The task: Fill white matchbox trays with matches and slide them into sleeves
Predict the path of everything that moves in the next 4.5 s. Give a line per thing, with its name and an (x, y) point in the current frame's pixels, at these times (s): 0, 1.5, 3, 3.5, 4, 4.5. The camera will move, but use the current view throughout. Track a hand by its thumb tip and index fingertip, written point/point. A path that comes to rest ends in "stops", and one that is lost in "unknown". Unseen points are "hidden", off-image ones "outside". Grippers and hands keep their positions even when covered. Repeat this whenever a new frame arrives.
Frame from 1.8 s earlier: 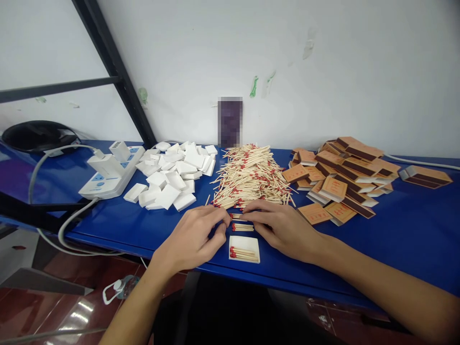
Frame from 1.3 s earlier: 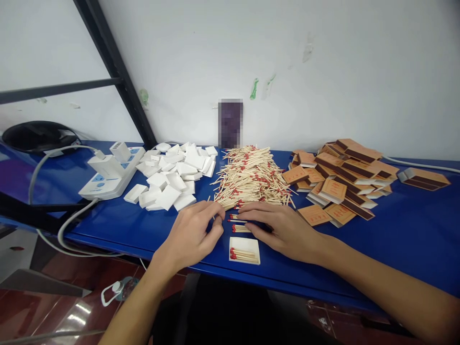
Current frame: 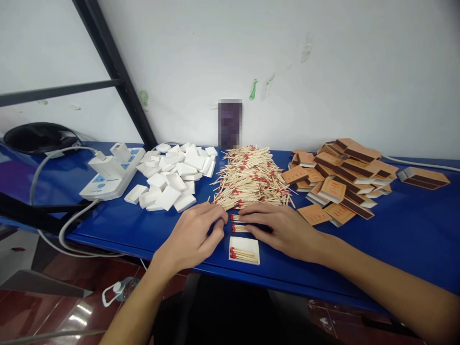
white matchbox tray: (244, 250) (244, 250) (246, 245) (244, 245) stops
small bunch of red-tipped matches: (241, 227) (248, 226) (250, 221) stops
left hand: (221, 222)/(227, 227) (235, 261)/(222, 250) (241, 236)/(238, 244) (243, 234)/(235, 239) (244, 229)/(249, 236) (238, 231)/(243, 234)
right hand: (249, 225)/(236, 225) (249, 226)/(241, 222) (254, 222)/(248, 228) (257, 222)/(255, 228) (258, 220)/(250, 227) (255, 219)/(248, 225)

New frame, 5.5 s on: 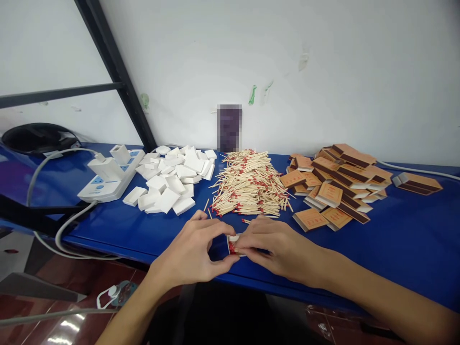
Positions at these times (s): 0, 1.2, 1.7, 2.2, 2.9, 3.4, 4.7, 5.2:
small bunch of red-tipped matches: hidden hidden hidden hidden (270, 213) (266, 216) (245, 223) (244, 224)
left hand: (236, 255)/(235, 241) (232, 256)/(230, 240) (236, 256)/(241, 242) (235, 261)/(243, 243) (237, 261)/(245, 235) (238, 261)/(245, 237) (232, 249)/(237, 241) (232, 249)/(238, 242)
right hand: (241, 249)/(237, 257) (258, 228)/(260, 232) (259, 229)/(259, 231) (272, 216)/(275, 220) (274, 214)/(273, 212) (276, 217)/(278, 220) (261, 226)/(258, 227) (257, 229)/(253, 235)

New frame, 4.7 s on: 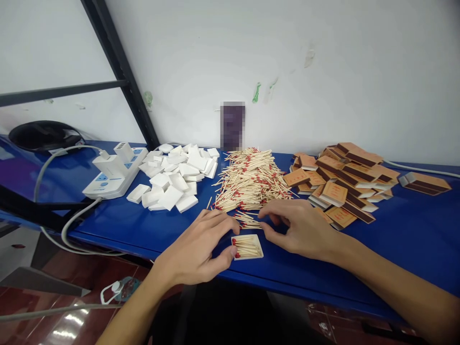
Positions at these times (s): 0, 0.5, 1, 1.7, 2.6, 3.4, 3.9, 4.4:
left hand: (235, 246)/(240, 239) (235, 247)/(241, 239) (234, 250)/(242, 239) (231, 249)/(245, 233) (235, 256)/(239, 242) (231, 249)/(232, 239) stops
right hand: (264, 224)/(261, 225) (260, 227)/(256, 233) (258, 227)/(255, 232) (255, 225)/(252, 230) (255, 230)/(247, 232) (256, 231)/(253, 239) (258, 230)/(250, 233) (256, 230)/(249, 232)

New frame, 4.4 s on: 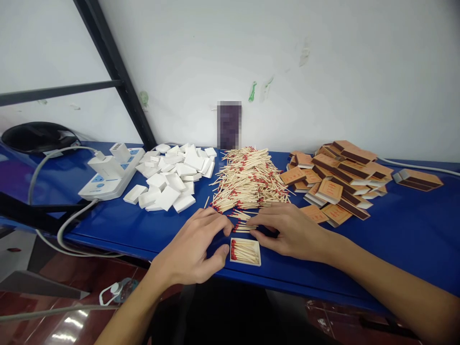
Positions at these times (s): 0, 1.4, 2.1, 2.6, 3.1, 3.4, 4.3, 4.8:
left hand: (226, 246)/(228, 241) (222, 234)/(225, 236) (223, 237)/(227, 240) stops
right hand: (253, 229)/(246, 231) (257, 223)/(249, 228) (254, 222)/(246, 227) (255, 220)/(244, 219) (255, 218)/(244, 217) (256, 218)/(249, 223) stops

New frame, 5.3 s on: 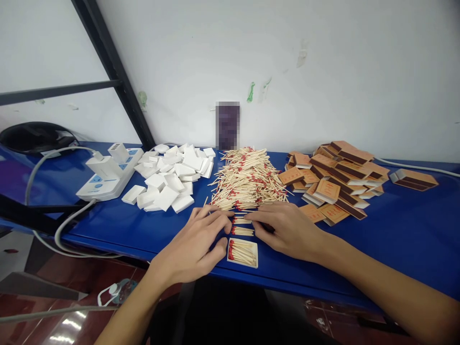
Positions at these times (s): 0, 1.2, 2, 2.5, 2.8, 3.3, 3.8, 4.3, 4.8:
white matchbox tray: (243, 252) (243, 252) (243, 252) (242, 239) (244, 246) stops
small bunch of red-tipped matches: (243, 226) (244, 226) (243, 226) (247, 225) (246, 223) (247, 222) (241, 247) hidden hidden
left hand: (223, 238)/(229, 239) (234, 260)/(243, 237) (238, 277)/(239, 246) (232, 244)/(244, 230) (239, 258)/(241, 235) (238, 269)/(237, 243) (239, 262)/(235, 241) (238, 263)/(238, 235) (238, 261)/(238, 246)
right hand: (254, 222)/(246, 225) (248, 226)/(246, 227) (248, 226)/(243, 231) (249, 227)/(246, 231) (251, 223)/(246, 228) (254, 221)/(246, 226) (249, 244)/(246, 253) (250, 234)/(244, 238) (255, 224)/(256, 230)

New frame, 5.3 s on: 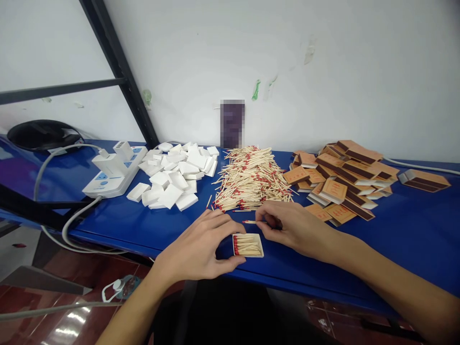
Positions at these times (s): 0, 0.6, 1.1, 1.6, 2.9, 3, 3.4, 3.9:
white matchbox tray: (248, 245) (247, 245) (247, 245) (242, 241) stops
red-tipped match: (244, 212) (246, 218) (248, 220) (244, 241) hidden hidden hidden hidden
left hand: (242, 259)/(244, 239) (243, 259)/(242, 236) (236, 259)/(241, 239) (239, 250)/(242, 238) (228, 251)/(234, 236) (230, 251)/(238, 235) (236, 243)/(239, 226) (237, 242)/(243, 222)
right hand: (259, 224)/(262, 228) (257, 217)/(249, 215) (259, 218)/(261, 224) (258, 244)/(256, 250) (250, 232)/(251, 239) (251, 229)/(249, 235) (256, 216)/(249, 213) (257, 216)/(251, 215)

